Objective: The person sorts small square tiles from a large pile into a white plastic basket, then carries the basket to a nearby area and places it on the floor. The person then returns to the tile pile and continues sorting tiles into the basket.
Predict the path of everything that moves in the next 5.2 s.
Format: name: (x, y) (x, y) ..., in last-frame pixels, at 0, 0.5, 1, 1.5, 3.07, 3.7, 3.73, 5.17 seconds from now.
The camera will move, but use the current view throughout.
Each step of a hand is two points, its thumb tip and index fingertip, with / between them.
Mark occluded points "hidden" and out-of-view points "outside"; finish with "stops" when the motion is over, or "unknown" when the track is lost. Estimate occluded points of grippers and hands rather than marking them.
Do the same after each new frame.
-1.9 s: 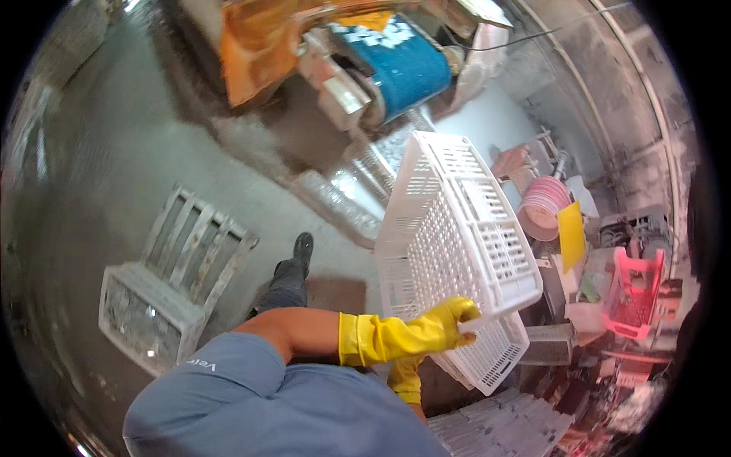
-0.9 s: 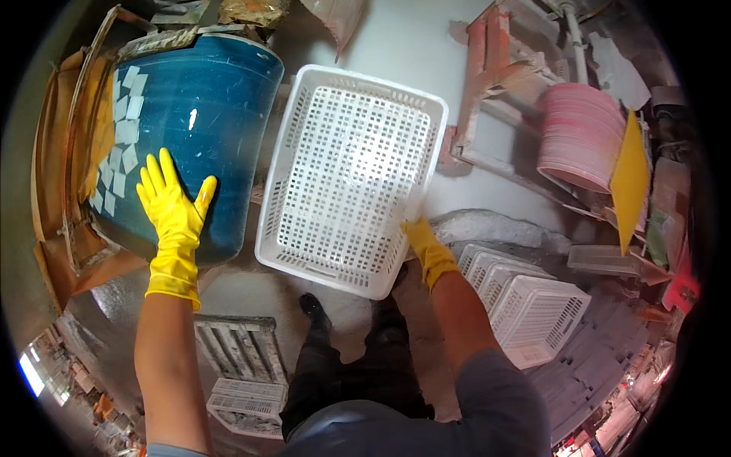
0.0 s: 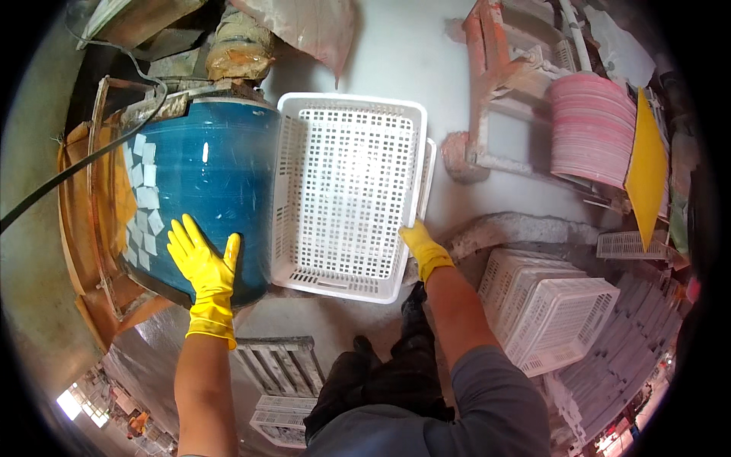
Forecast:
flat yellow board: (645, 169) (645, 169) (647, 190) (572, 309) (253, 213) hidden hidden hidden
left hand: (232, 235)/(184, 217) (228, 230)/(184, 210) (231, 227)/(185, 207) (239, 224)/(193, 200) (196, 249)/(161, 229) (191, 288)/(163, 278) (203, 302)/(174, 293) (414, 433)/(422, 429)
right hand: (399, 228)/(404, 222) (536, 205)/(534, 200) (631, 199)/(626, 184) (570, 341)/(572, 325) (306, 218)/(323, 205) (205, 212)/(226, 182) (201, 212)/(229, 184) (229, 375)/(214, 360)

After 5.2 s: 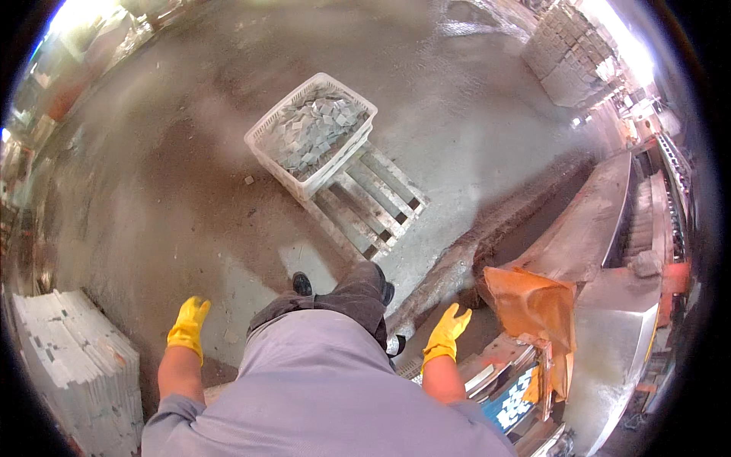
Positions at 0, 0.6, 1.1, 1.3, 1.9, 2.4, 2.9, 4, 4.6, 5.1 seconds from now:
left hand: (209, 303)/(198, 298) (219, 339)/(212, 337) (224, 305)/(219, 304) (260, 272)/(254, 270) (402, 207)/(393, 203) (442, 186)/(432, 181) (509, 135)/(502, 132) (539, 127)/(533, 124) (574, 129)/(570, 128) (562, 116)/(556, 114)
right hand: (455, 305)/(469, 309) (429, 287)/(446, 291) (407, 286)/(420, 287) (425, 304)/(431, 309) (541, 263)/(545, 267) (594, 243)/(604, 252) (608, 224)/(609, 227) (617, 200)/(620, 206) (622, 204)/(624, 208) (623, 179)/(628, 183)

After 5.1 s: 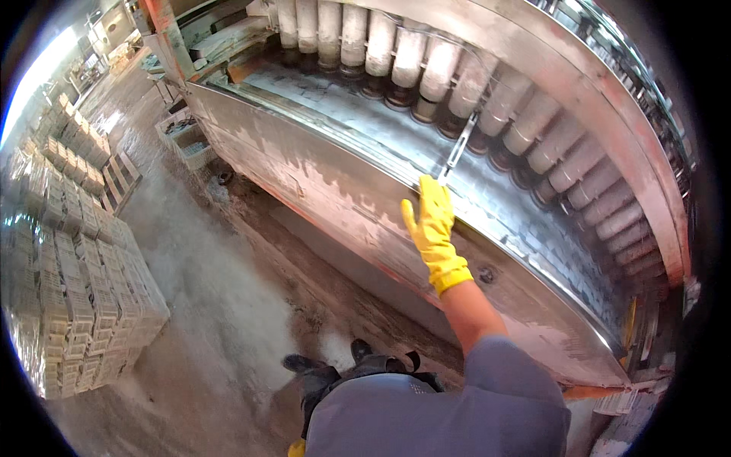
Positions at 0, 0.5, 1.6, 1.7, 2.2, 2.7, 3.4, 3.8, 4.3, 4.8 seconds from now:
left hand: (303, 429)/(300, 431) (211, 378)/(208, 379) (200, 85)/(202, 75) (207, 82)/(208, 76) (212, 75)/(209, 75) (213, 70)/(210, 71) (208, 77)/(205, 77) (206, 79)/(203, 78) (204, 83)/(201, 82) (204, 85)/(202, 85)
right hand: (408, 203)/(424, 179) (320, 144)/(345, 145) (323, 121)/(339, 132) (331, 122)/(349, 135) (345, 122)/(360, 138) (354, 119)/(367, 132) (361, 137)/(374, 153) (357, 136)/(370, 152) (355, 149)/(365, 166) (361, 163)/(372, 178)

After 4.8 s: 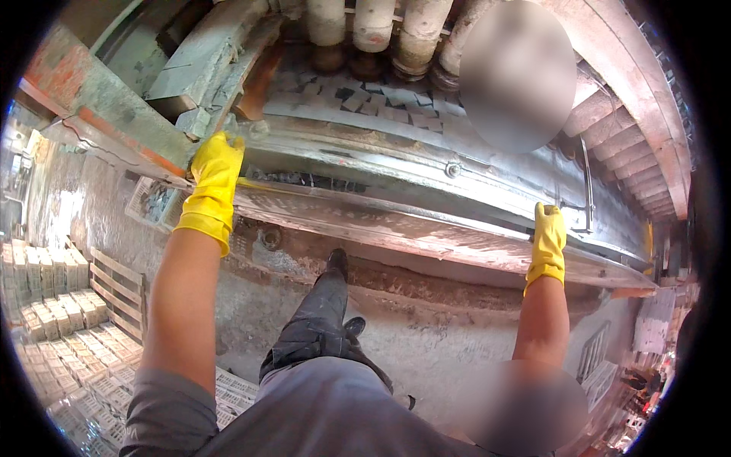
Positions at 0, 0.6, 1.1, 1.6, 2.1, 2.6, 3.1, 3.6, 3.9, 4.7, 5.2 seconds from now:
left hand: (240, 139)/(225, 137) (239, 145)/(223, 143) (238, 148)/(225, 150) (234, 144)/(219, 146) (229, 146)/(214, 144) (227, 139)/(213, 138) (225, 131)/(210, 133) (234, 120)/(219, 122) (227, 113)/(211, 113) (223, 124)/(212, 126) (216, 129)/(208, 131)
right hand: (541, 201)/(544, 209) (537, 209)/(540, 217) (538, 211)/(539, 220) (536, 202)/(539, 211) (535, 197)/(538, 207) (534, 188)/(539, 196) (531, 175)/(536, 182) (537, 171)/(545, 173) (521, 155)/(525, 164) (519, 167)/(523, 177) (516, 171)/(524, 178)

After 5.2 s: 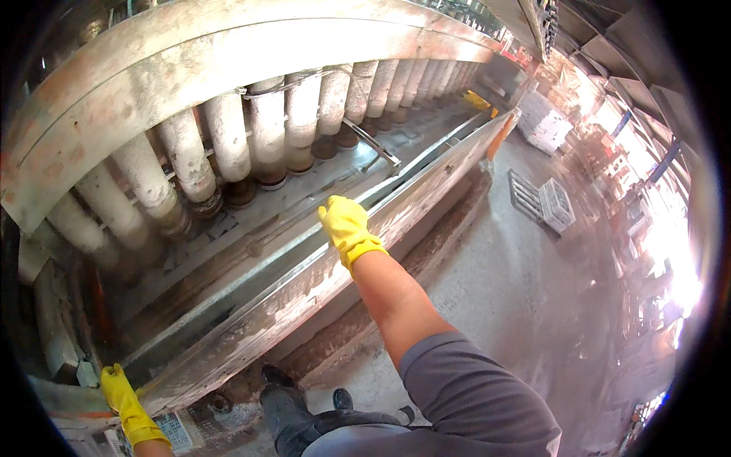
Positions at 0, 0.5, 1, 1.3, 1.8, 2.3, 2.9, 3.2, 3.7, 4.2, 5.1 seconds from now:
left hand: (114, 363)/(112, 367) (111, 358)/(107, 364) (108, 352)/(103, 357) (109, 353)/(104, 358) (109, 351)/(104, 357) (104, 343)/(100, 349) (103, 345)/(98, 350) (103, 346)/(99, 351) (102, 345)/(96, 350) (98, 341)/(95, 349) (103, 351)/(98, 357)
right hand: (319, 209)/(331, 205) (317, 207)/(329, 202) (323, 199)/(337, 196) (322, 198)/(335, 197) (322, 196)/(335, 198) (314, 190)/(326, 193) (313, 193)/(326, 191) (313, 193)/(326, 191) (311, 190)/(324, 189) (306, 187)/(320, 186) (317, 195)/(330, 195)

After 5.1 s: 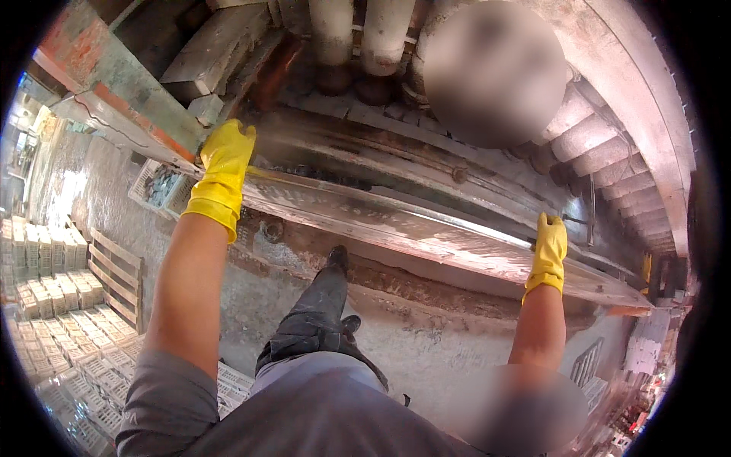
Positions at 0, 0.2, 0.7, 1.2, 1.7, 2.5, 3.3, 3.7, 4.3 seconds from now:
small gray square tile: hidden hidden hidden hidden hidden hidden (341, 138) (345, 136) (315, 157)
left hand: (251, 126)/(237, 126) (250, 128)/(236, 127) (252, 131)/(236, 128) (265, 140)/(248, 133) (317, 139)/(308, 124) (346, 118)/(336, 113) (345, 132)/(345, 127) (343, 135)/(344, 136) (310, 147)/(314, 150)
right hand: (544, 211)/(546, 219) (542, 211)/(544, 221) (543, 215)/(545, 223) (549, 217)/(550, 224) (548, 223)/(549, 227) (548, 226)/(549, 230) (546, 224)/(548, 228) (549, 224)/(552, 230) (550, 215)/(554, 220)

